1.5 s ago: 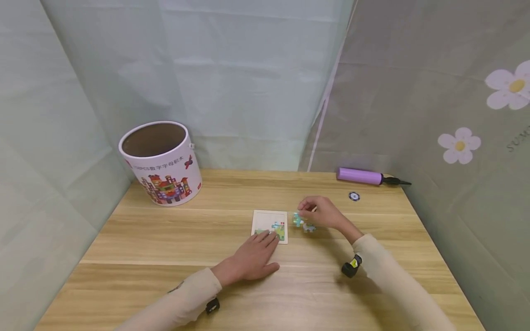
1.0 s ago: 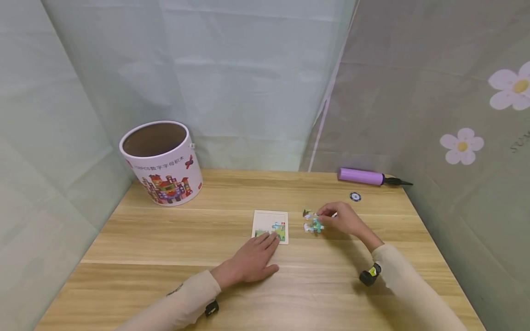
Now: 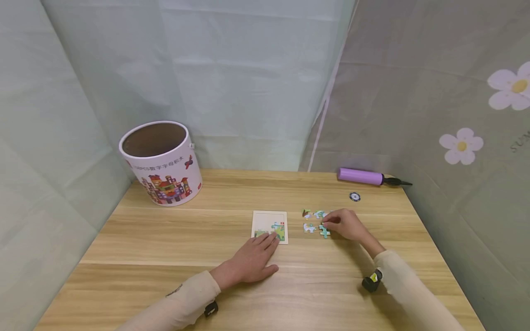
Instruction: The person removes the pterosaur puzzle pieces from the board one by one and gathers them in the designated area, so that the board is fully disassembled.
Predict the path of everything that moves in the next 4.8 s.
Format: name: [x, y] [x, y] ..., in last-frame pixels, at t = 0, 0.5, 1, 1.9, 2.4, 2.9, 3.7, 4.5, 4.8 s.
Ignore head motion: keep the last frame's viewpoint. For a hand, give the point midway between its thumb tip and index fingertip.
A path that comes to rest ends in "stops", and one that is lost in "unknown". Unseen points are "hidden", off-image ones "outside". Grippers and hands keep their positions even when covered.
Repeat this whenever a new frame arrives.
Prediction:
light blue puzzle piece with red spot: [278, 225] [278, 225] [278, 225] [277, 226] [277, 226] [276, 226] [276, 225] [319, 222] [333, 226]
right hand: [314, 225] [310, 218] [285, 218] [267, 225] [267, 226] [267, 225] [267, 222] [312, 216] [325, 221]

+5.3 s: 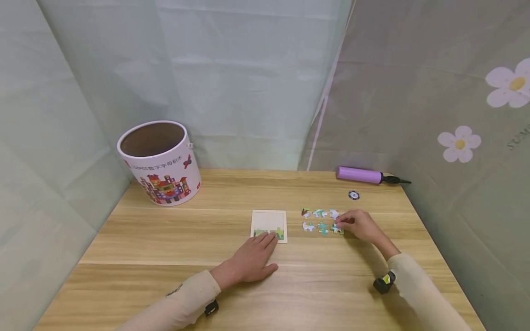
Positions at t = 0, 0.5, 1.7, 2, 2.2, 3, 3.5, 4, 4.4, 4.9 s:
green puzzle piece with dark corner: [258, 233] [258, 233] [258, 233] [258, 233] [257, 235] [258, 235] [259, 230] [281, 223] [299, 226] [310, 237]
right hand: [328, 224] [328, 225] [259, 224] [249, 227] [248, 229] [249, 231] [250, 224] [273, 217] [290, 221] [302, 231]

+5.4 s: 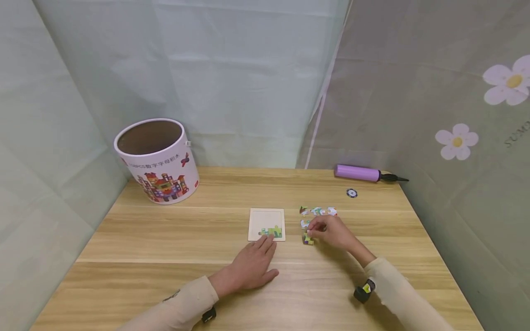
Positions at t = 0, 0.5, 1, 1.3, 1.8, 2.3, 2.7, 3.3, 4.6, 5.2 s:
light green edge puzzle piece: [267, 233] [267, 233] [267, 233] [267, 233] [267, 233] [266, 234] [266, 235] [265, 233] [318, 232] [323, 241]
right hand: [300, 234] [299, 237] [289, 226] [273, 224] [256, 227] [253, 232] [254, 233] [254, 230] [307, 228] [313, 237]

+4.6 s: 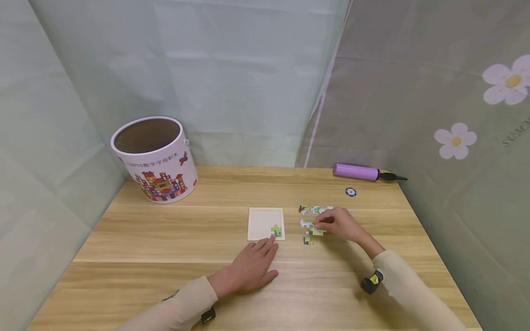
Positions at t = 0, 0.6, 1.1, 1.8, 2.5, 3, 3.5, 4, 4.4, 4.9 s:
light green edge puzzle piece: [317, 232] [323, 240] stops
green and yellow corner puzzle piece: [276, 231] [276, 231] [276, 231] [276, 231] [276, 231] [276, 231] [276, 231] [277, 231] [279, 229] [299, 229]
right hand: [306, 227] [312, 236] [312, 237] [304, 228] [269, 226] [266, 229] [266, 230] [267, 227] [271, 223] [292, 223]

